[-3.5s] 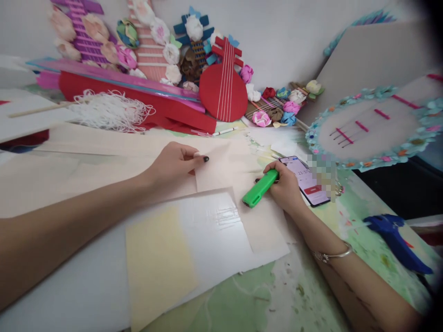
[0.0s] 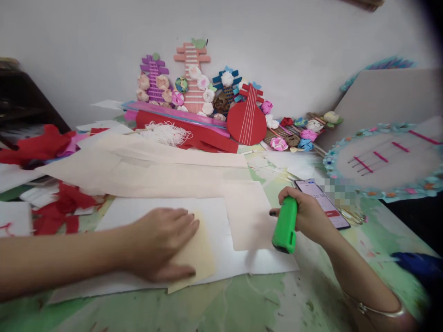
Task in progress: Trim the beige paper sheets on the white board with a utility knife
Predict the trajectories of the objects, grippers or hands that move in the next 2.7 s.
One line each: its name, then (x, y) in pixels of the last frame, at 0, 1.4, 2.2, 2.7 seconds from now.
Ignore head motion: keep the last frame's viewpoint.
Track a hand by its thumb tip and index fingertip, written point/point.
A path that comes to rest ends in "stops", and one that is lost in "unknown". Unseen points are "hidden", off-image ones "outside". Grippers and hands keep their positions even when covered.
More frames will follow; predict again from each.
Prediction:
green utility knife: (286, 224) (268, 225) stops
yellow paper template: (196, 253) (243, 222) stops
left hand: (192, 263)/(200, 232) (242, 286)/(246, 280) (242, 297)/(240, 286) (231, 319)/(242, 294)
right hand: (275, 212)/(282, 206) (257, 210)/(268, 205) (255, 209)/(264, 203) (255, 213)/(262, 204)

